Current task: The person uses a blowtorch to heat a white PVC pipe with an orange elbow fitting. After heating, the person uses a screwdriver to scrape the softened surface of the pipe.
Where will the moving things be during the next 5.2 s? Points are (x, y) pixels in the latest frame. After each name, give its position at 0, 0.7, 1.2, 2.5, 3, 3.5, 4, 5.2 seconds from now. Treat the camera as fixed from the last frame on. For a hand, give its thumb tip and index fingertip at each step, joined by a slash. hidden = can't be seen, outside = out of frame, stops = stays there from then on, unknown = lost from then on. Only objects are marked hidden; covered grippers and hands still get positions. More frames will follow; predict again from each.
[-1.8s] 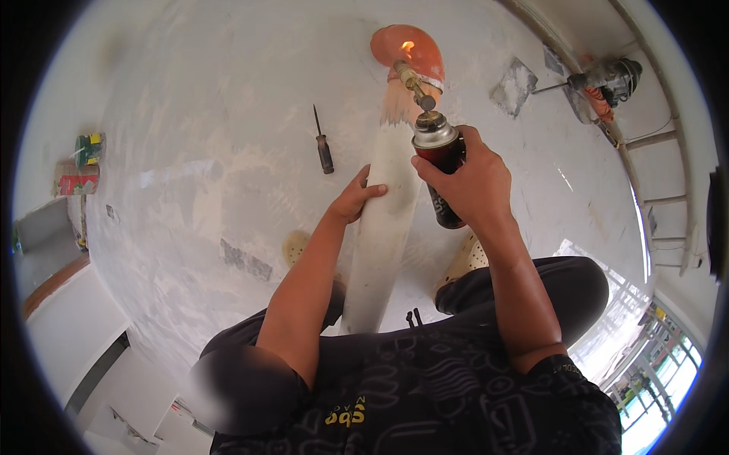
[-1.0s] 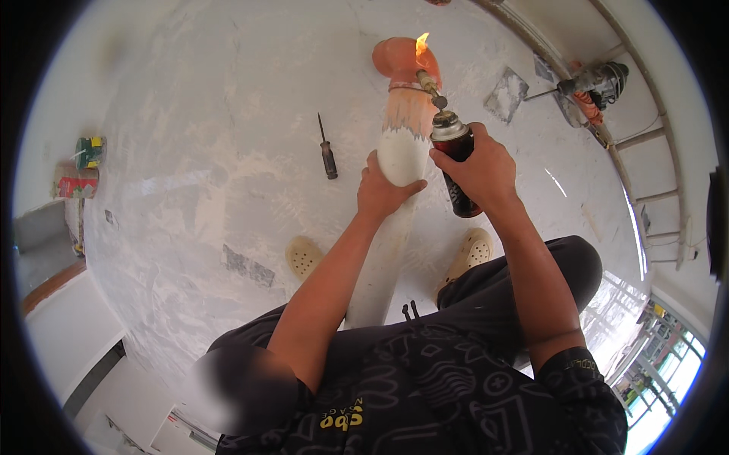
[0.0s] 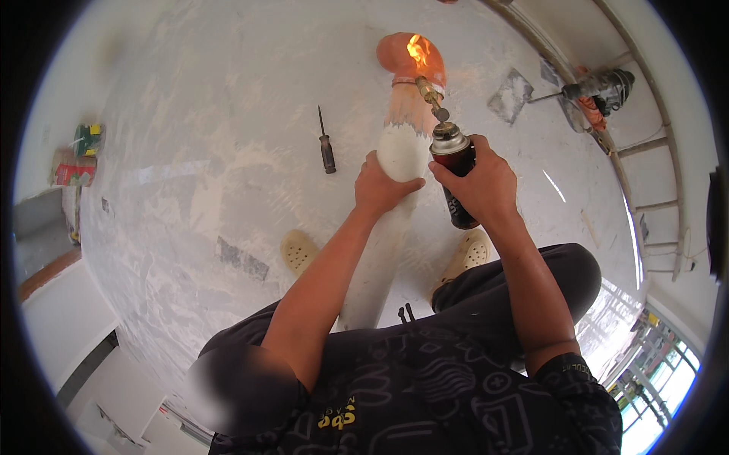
white PVC pipe with orange elbow: (402, 166) (399, 177) (401, 172) (402, 175) (404, 179) (401, 188) stops
gas canister blowtorch: (452, 155) (469, 161) (465, 158) (480, 165) (462, 176) (445, 166) (448, 167) (475, 192)
left hand: (421, 184)/(380, 157) (400, 181)/(397, 165) (402, 178)/(399, 161) (399, 178)/(395, 162) (401, 177)/(399, 161) (407, 175)/(404, 160) (408, 174)/(406, 161) (399, 173)/(392, 160)
right hand: (434, 168)/(466, 152) (450, 171)/(481, 146) (445, 167)/(477, 148) (462, 174)/(492, 161) (450, 191)/(478, 167) (434, 183)/(461, 156) (436, 185)/(465, 158) (462, 199)/(488, 181)

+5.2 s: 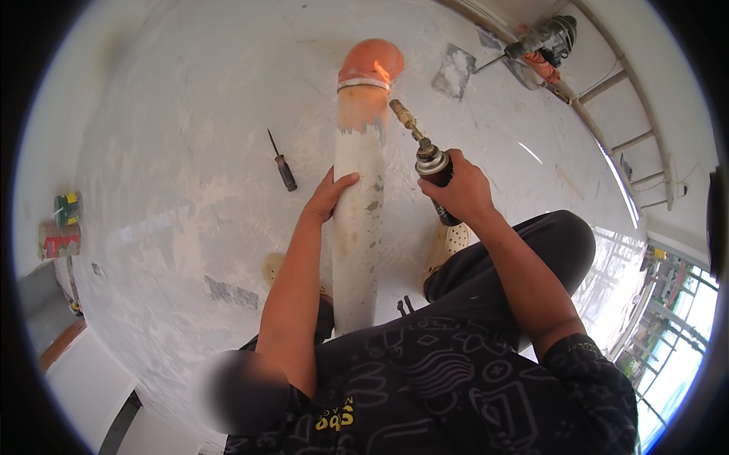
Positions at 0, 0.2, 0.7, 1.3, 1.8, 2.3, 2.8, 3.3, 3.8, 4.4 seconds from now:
white PVC pipe with orange elbow: (361, 184) (361, 185) (361, 189) (361, 189) (360, 190) (362, 189) (361, 173) (363, 177) (376, 175) (382, 174)
gas canister blowtorch: (435, 173) (435, 174) (422, 169) (403, 163) (398, 163) (417, 167) (436, 170) (427, 168) (417, 169) (425, 168)
left hand: (357, 174)/(350, 164) (357, 174)/(350, 164) (359, 174)/(357, 163) (363, 173)/(362, 162) (363, 173)/(361, 160) (360, 173)/(356, 162) (383, 190)/(334, 164) (377, 187)/(350, 166) (396, 188)/(348, 162) (398, 194)/(351, 163)
right hand: (423, 183)/(446, 158) (422, 184)/(445, 160) (406, 183)/(432, 156) (389, 179)/(413, 151) (384, 181)/(410, 150) unknown

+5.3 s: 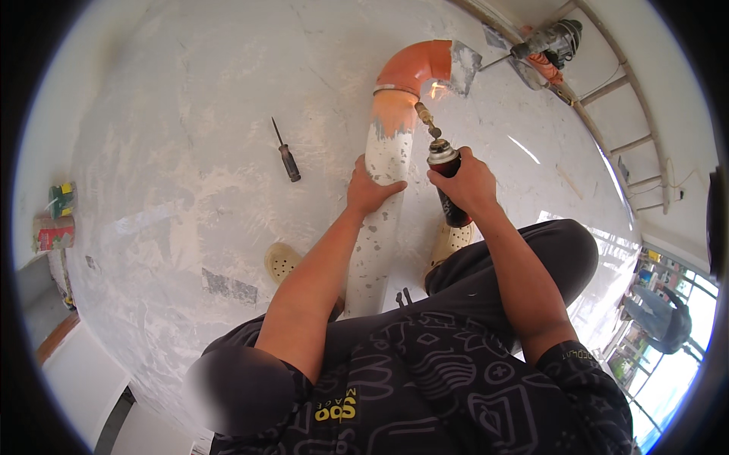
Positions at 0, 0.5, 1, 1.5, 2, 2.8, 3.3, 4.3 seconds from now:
gas canister blowtorch: (445, 164) (431, 159) (414, 155) (410, 156) (417, 158) (433, 161) (440, 163) (452, 172)
right hand: (431, 176)/(459, 163) (415, 171)/(445, 158) (400, 170)/(428, 152) (397, 170)/(425, 153) (403, 173)/(432, 156) (418, 175)/(448, 159) (425, 174)/(455, 163) (436, 181)/(464, 167)

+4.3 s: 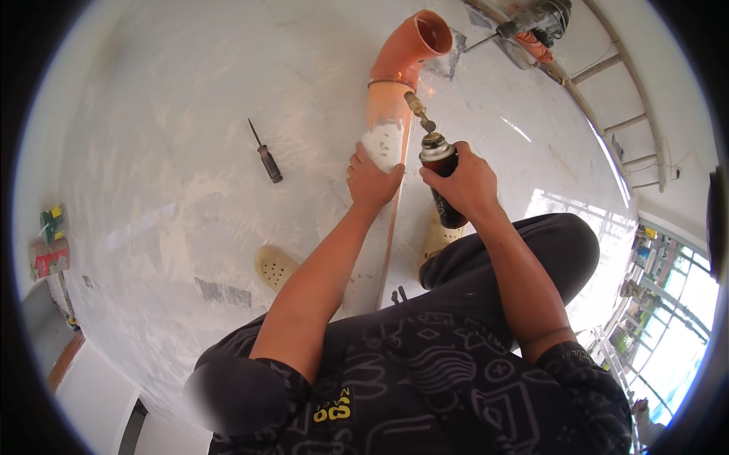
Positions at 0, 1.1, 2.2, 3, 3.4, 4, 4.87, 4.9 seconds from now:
white PVC pipe with orange elbow: (385, 154) (394, 159) (386, 161) (375, 168) stops
gas canister blowtorch: (440, 162) (441, 165) (442, 160) (149, 143) (146, 207) (150, 209) (156, 211) (156, 211)
left hand: (402, 171)/(356, 144) (412, 176)/(368, 142) (401, 177)/(357, 137) (130, 149)/(158, 156) (137, 207)/(156, 207) (144, 206)/(159, 209) (143, 211)/(159, 215) (143, 212)/(159, 215)
right hand: (423, 173)/(453, 155) (424, 178)/(455, 160) (427, 168)/(457, 157) (157, 157)/(163, 123) (159, 209)/(154, 194) (201, 192)/(206, 152) (277, 160)/(289, 143) (277, 160)/(290, 144)

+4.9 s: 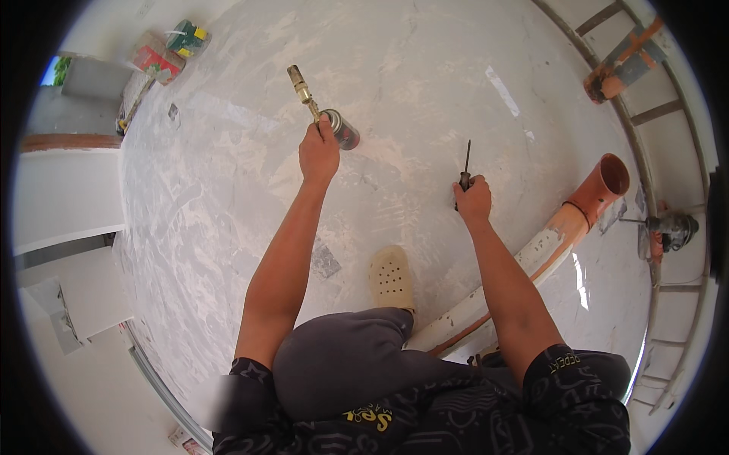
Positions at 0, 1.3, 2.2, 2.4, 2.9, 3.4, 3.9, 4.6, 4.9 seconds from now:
black-handled screwdriver: (465, 179) (581, 208) (589, 240) (588, 245) (570, 249) (570, 241) (571, 240) (569, 240) (577, 245)
left hand: (325, 114)/(328, 130) (407, 160)/(382, 173) (332, 109)/(336, 146) (369, 121)/(353, 152) (542, 274)/(525, 223) stops
right hand: (453, 185)/(471, 181) (569, 206)/(579, 205) (580, 240)/(583, 239) (580, 242)/(582, 243) (567, 253)/(564, 250) (567, 242)/(560, 237) (569, 239)/(552, 243) (573, 235)/(555, 245) (582, 240)/(564, 248)

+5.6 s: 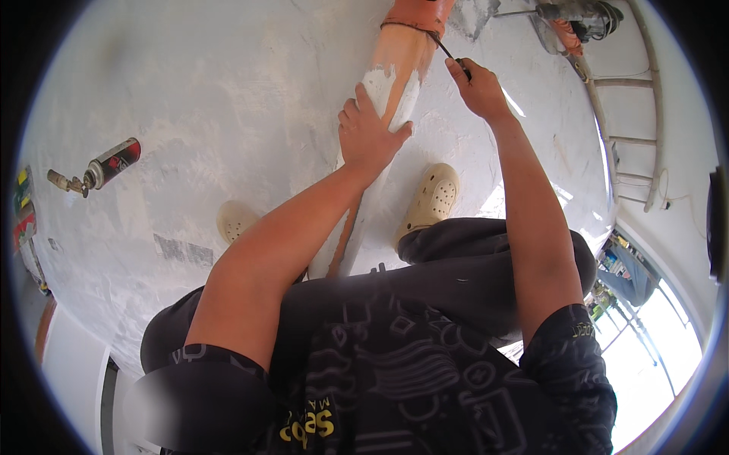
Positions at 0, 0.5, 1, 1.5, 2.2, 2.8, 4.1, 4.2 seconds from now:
white PVC pipe with orange elbow: (391, 111) (392, 111) (394, 111) (385, 104) (385, 99) (388, 98) (399, 97) (399, 96)
black-handled screwdriver: (458, 63) (448, 69) (455, 66) (436, 68) (441, 60) (452, 63) (452, 88) (447, 86)
left hand: (408, 131)/(357, 89) (408, 128)/(356, 86) (409, 128)/(358, 87) (410, 127)/(358, 88) (408, 116)/(350, 88) (410, 111)/(357, 81) stops
right hand: (443, 60)/(452, 76) (449, 55)/(441, 80) (450, 51)/(446, 79) (434, 57)/(427, 82) (442, 57)/(433, 83) (448, 60)/(448, 69) (453, 90)/(442, 104) (450, 87)/(440, 101)

